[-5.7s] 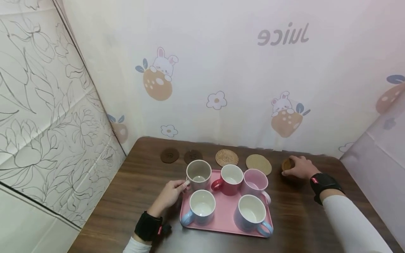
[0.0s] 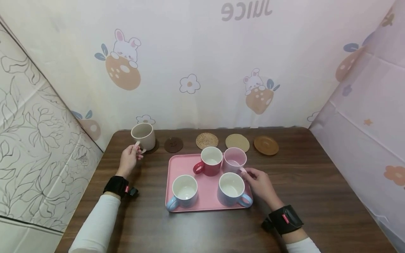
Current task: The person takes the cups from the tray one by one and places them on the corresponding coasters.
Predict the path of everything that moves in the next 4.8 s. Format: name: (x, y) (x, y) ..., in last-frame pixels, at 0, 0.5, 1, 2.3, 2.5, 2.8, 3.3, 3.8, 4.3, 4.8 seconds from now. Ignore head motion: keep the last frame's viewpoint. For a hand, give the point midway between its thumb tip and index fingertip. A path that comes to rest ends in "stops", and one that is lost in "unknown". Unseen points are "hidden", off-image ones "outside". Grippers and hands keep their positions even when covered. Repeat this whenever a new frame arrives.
light blue mug: (185, 190) (185, 190) (185, 190) (185, 190) (185, 191) (185, 191) (185, 190) (183, 183) (171, 154) (169, 134)
left hand: (143, 147) (143, 146) (138, 147) (179, 200) (182, 205) (182, 207) (180, 206) (177, 197) (166, 167) (167, 145)

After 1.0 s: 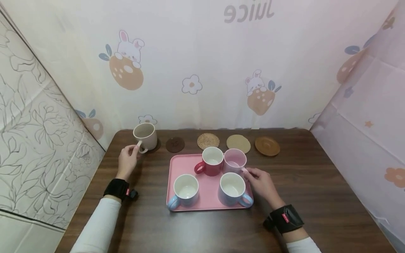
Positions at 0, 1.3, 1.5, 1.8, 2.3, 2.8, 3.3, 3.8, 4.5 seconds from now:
light blue mug: (186, 190) (186, 190) (186, 190) (186, 190) (186, 190) (184, 182) (172, 153) (170, 134) (172, 135)
left hand: (140, 146) (180, 199) (183, 204) (183, 206) (181, 205) (178, 196) (168, 166) (168, 145) (172, 144)

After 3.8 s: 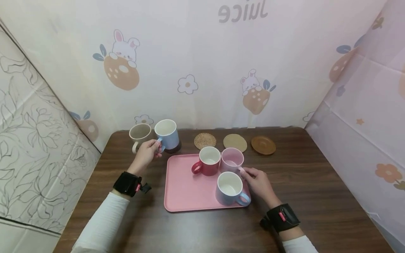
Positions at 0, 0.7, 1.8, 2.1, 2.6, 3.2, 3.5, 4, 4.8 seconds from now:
left hand: (165, 145) (169, 145) (170, 145) (168, 145) (172, 143) (194, 155) (204, 163) (204, 167) (204, 169)

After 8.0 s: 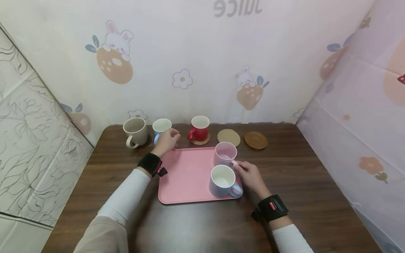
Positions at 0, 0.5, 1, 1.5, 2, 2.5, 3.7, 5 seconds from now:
pink mug: (225, 155) (225, 154) (225, 154) (225, 154) (226, 154) (225, 154) (238, 121) (233, 130)
left hand: (185, 135) (177, 141) (166, 156) (168, 164) (168, 167) stops
right hand: (240, 165) (240, 165) (240, 164) (240, 165) (241, 164) (240, 164) (254, 126) (247, 133)

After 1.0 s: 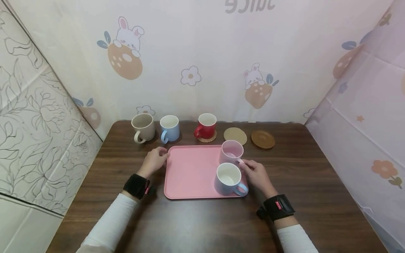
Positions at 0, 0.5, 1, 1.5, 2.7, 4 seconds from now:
pink mug: (232, 153) (232, 152) (232, 153) (231, 153) (246, 120) (240, 128)
left hand: (173, 153) (174, 160) stops
right hand: (246, 164) (246, 164) (247, 164) (247, 163) (262, 125) (254, 132)

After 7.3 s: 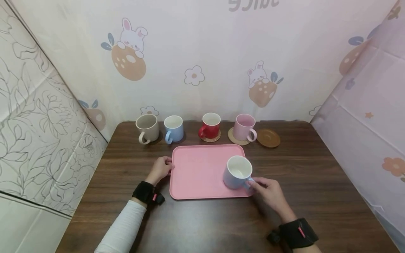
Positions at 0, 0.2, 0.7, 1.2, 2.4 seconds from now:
light blue mug: (238, 172) (245, 162) (265, 136) (273, 125) (272, 131)
right hand: (255, 182) (262, 172) (282, 145) (288, 132) (284, 136)

